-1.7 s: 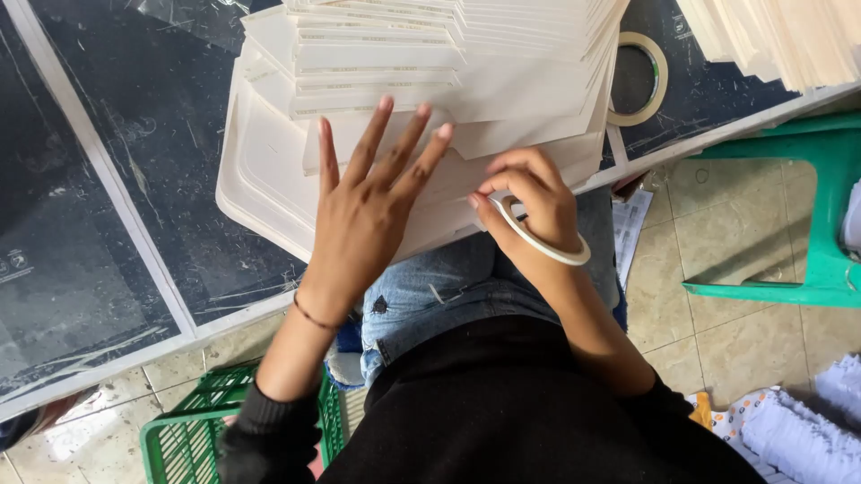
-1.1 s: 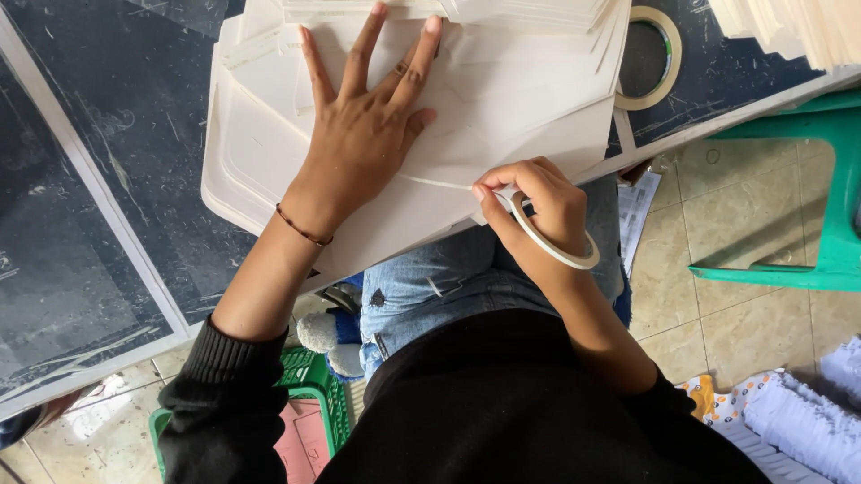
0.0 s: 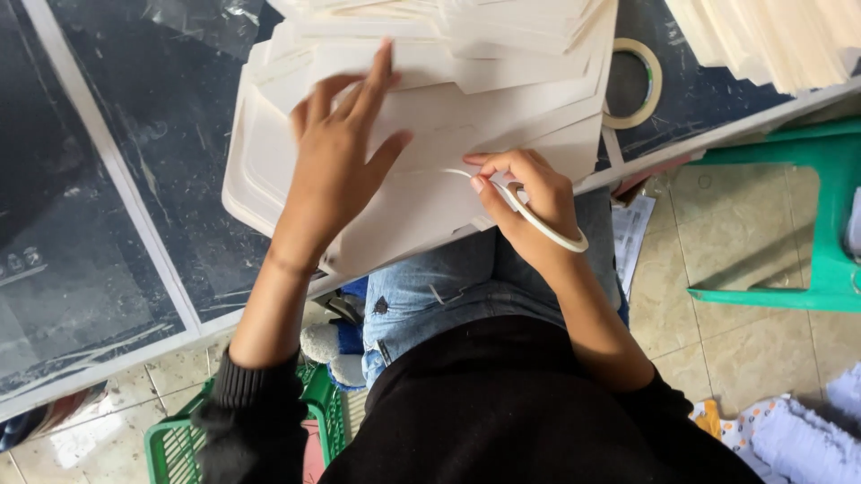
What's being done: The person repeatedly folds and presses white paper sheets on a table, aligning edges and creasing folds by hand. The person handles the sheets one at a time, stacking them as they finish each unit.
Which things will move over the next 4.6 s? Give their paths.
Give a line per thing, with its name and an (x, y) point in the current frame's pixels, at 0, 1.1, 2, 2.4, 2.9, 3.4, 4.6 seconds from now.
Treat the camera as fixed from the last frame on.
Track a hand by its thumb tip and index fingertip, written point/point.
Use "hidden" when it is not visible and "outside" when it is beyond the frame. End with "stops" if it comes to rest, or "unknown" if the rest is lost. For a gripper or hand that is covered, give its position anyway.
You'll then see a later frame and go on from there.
thin white tape roll: (545, 219) (545, 178) (515, 253) (449, 279) (563, 237) (560, 238) (543, 198)
small dark cutting blade: hidden hidden (370, 169) (345, 224) (356, 218) (429, 147) hidden
fanned bunch of white paper sheets: (451, 78) (458, 75) (456, 107) (459, 117) (459, 117) (463, 107) (454, 83)
left hand: (409, 137)/(384, 46) (378, 211)/(421, 165) (350, 212)/(367, 154) (350, 262)/(335, 211) (361, 262)/(346, 208) (415, 186)/(440, 132) (401, 186)/(425, 152)
right hand: (476, 179)/(482, 182) (480, 143)/(495, 141) (440, 216)/(445, 212) (371, 260)/(372, 258) (482, 207)/(498, 207) (482, 179)/(498, 182) (479, 145)/(476, 131)

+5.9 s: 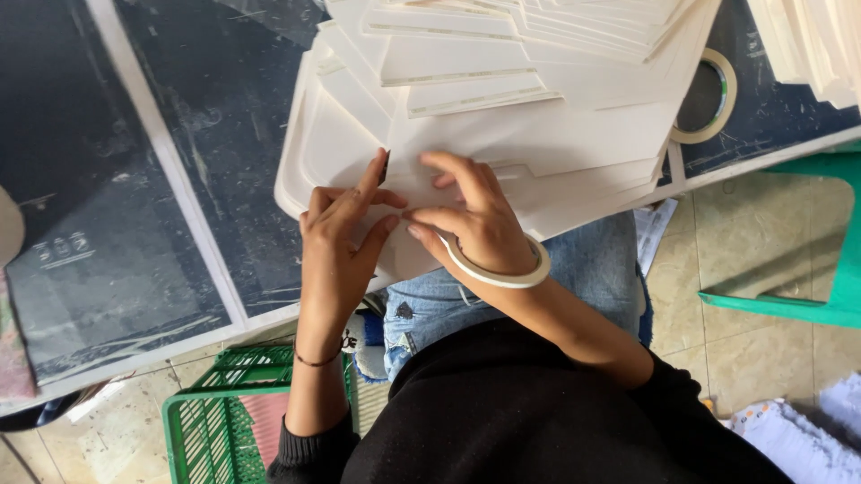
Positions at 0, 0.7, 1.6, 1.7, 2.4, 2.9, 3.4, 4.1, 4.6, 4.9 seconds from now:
thin white tape roll: (498, 259) (621, 243) (602, 255) (591, 252) (509, 277) (603, 239) (617, 233) (580, 279) (506, 300) (615, 262)
small dark cutting blade: (385, 167) (496, 156) (501, 158) (484, 162) (367, 194) (369, 180) hidden hidden (406, 232) (415, 235)
fanned bunch of white paper sheets: (518, 101) (537, 89) (521, 94) (528, 102) (525, 115) (525, 115) (529, 101) (526, 121) (527, 130) (527, 130)
left hand: (393, 218)/(376, 151) (495, 207)/(515, 144) (469, 184)/(515, 151) (431, 192)/(456, 145) (395, 238)/(359, 184) (428, 223)/(357, 171) (502, 187)/(510, 140) (421, 225)/(453, 178) (415, 269)/(402, 217) (414, 266)/(412, 220)
right hand: (413, 223)/(417, 221) (550, 176)/(563, 183) (536, 190)/(537, 191) (515, 199)/(518, 195) (429, 233)/(432, 237) (526, 198)/(548, 205) (547, 176)/(558, 181) (506, 235)/(510, 230) (424, 273)/(426, 268) (535, 223)/(550, 223)

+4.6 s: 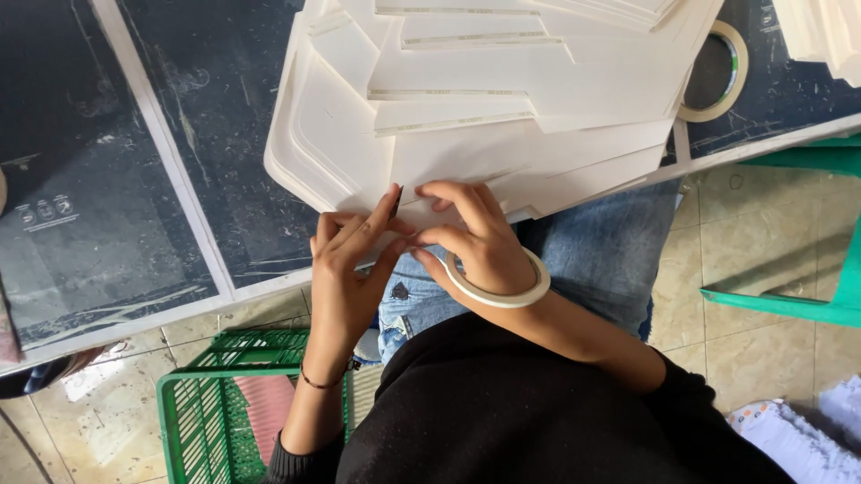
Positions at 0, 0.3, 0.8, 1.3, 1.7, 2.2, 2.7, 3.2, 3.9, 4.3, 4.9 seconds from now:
thin white tape roll: (498, 276) (612, 237) (624, 237) (613, 223) (607, 253) (585, 256) (578, 259) (500, 237) (613, 204) (644, 213) (604, 196)
small dark cutting blade: (397, 202) (405, 205) (498, 131) hidden hidden hidden hidden (367, 149) (383, 153) hidden hidden
fanned bunch of white paper sheets: (525, 97) (525, 97) (534, 87) (529, 75) (524, 83) (526, 80) (519, 70) (523, 78) (523, 78) (537, 67) (539, 36)
left hand: (405, 241)/(392, 184) (405, 238)/(402, 188) (475, 170)/(513, 119) (464, 195)/(506, 146) (476, 204)/(516, 158) (467, 182)/(513, 131) (462, 144)/(487, 68) (374, 200)/(363, 137) (397, 203)/(376, 137) (518, 189)/(540, 114) (484, 120)/(504, 112)
right hand: (415, 246)/(416, 240) (531, 196)/(546, 196) (548, 170)/(563, 173) (547, 165)/(554, 163) (543, 192)/(552, 193) (512, 207)/(513, 196) (510, 209)/(511, 201) (413, 209)/(416, 213) (535, 164)/(549, 164) (558, 147)/(575, 151) (539, 131)/(549, 135)

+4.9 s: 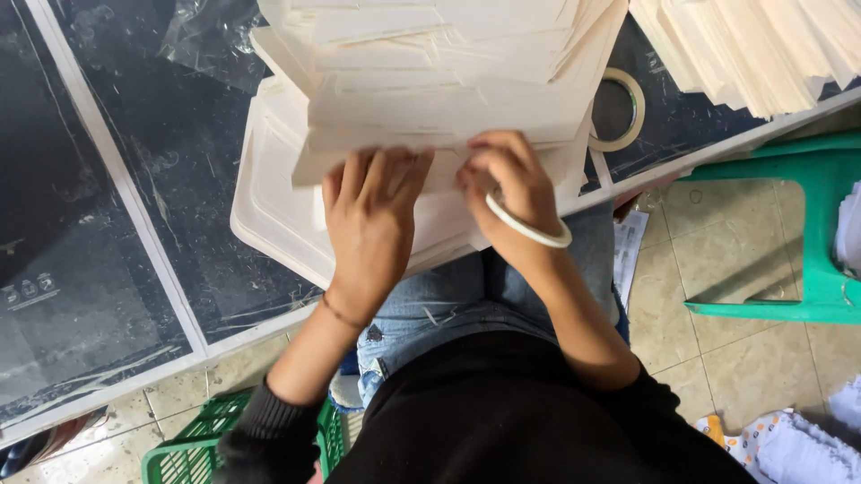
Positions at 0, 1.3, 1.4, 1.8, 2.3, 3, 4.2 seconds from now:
thin white tape roll: (527, 219) (476, 231) (474, 231) (470, 224) (467, 257) (467, 270) (526, 247)
small dark cutting blade: hidden hidden hidden hidden (272, 215) (325, 206) hidden
fanned bunch of white paper sheets: (451, 94) (450, 111) (449, 110) (443, 111) (438, 124) stops
left hand: (413, 166)/(429, 157) (317, 217)/(277, 169) (319, 218)/(280, 170) (337, 236)/(292, 190) (315, 254)/(252, 205) (356, 256)/(312, 195) (410, 238)/(435, 198)
right hand: (465, 170)/(472, 172) (398, 204)/(394, 183) (391, 208)/(389, 183) (381, 220)/(386, 183) (392, 229)/(388, 228) (389, 239)/(393, 223) (466, 192)/(468, 183)

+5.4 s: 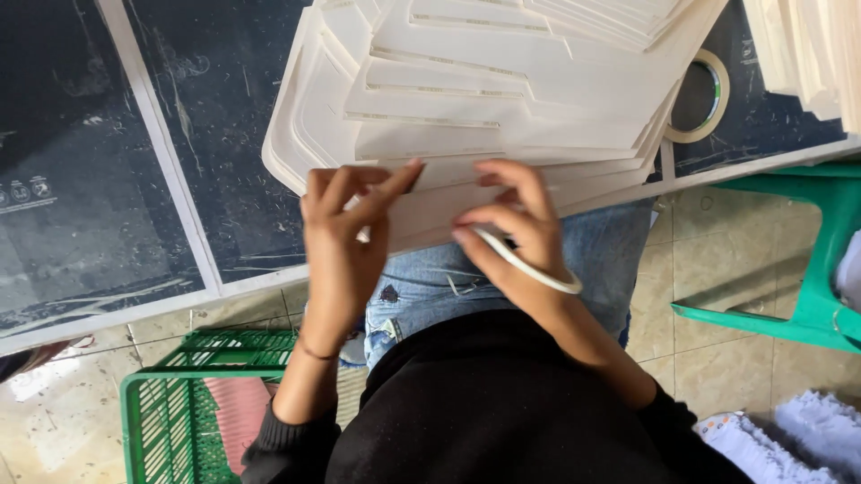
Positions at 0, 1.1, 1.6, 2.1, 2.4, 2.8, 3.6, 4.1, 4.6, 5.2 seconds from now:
thin white tape roll: (529, 261) (597, 244) (603, 221) (595, 262) (516, 266) (496, 269) (614, 235) (590, 236) (519, 263) (569, 246)
small dark cutting blade: (414, 177) hidden hidden (499, 168) (409, 167) (397, 186) (496, 118) (446, 140) (399, 161) (386, 184)
fanned bunch of white paper sheets: (518, 101) (523, 93) (530, 78) (525, 90) (526, 95) (526, 95) (533, 88) (528, 87) (524, 93) (524, 93)
left hand: (378, 207)/(414, 165) (483, 220)/(500, 166) (465, 177)/(502, 139) (476, 201)/(514, 162) (385, 212)/(408, 152) (400, 228)/(391, 170) (471, 155)/(516, 104) (474, 195)/(512, 160) (367, 204)/(396, 147) (389, 226)/(382, 168)
right hand: (455, 227)/(461, 221) (525, 191)/(544, 193) (541, 160)/(544, 158) (536, 196)/(542, 195) (437, 233)/(441, 231) (414, 235)/(420, 230) (546, 166)/(563, 171) (531, 176)/(538, 175) (443, 227)/(449, 221) (489, 210)/(504, 207)

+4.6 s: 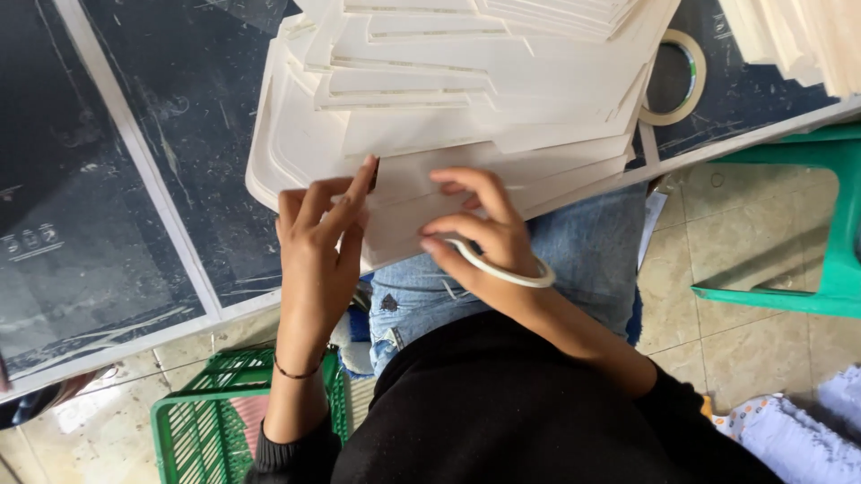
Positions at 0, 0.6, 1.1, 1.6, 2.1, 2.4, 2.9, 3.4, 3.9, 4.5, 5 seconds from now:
thin white tape roll: (502, 262) (550, 240) (590, 236) (588, 215) (574, 245) (490, 263) (550, 242) (603, 234) (585, 210) (523, 240) (473, 254)
small dark cutting blade: (374, 175) (365, 197) (475, 162) (434, 169) (392, 176) (370, 180) (362, 197) (478, 148) (437, 152) (390, 158) (365, 191)
fanned bunch of white paper sheets: (487, 94) (487, 94) (489, 92) (486, 87) (490, 89) (488, 90) (488, 90) (493, 82) (491, 64) (495, 71) (495, 71)
left hand: (349, 219)/(368, 162) (374, 238)/(358, 183) (479, 212)/(494, 150) (449, 206)/(477, 165) (435, 199)/(471, 155) (373, 233)/(365, 167) (377, 238)/(355, 183) (463, 189)/(493, 136) (448, 204)/(482, 163) (377, 202)/(386, 143) (376, 233)/(360, 177)
right hand: (424, 234)/(428, 227) (468, 213)/(482, 208) (515, 186)/(529, 187) (521, 165)/(527, 144) (503, 194)/(508, 182) (413, 240)/(414, 235) (470, 207)/(483, 204) (523, 178)/(539, 183) (525, 162)/(527, 153) (451, 216)/(451, 211) (395, 235)/(399, 230)

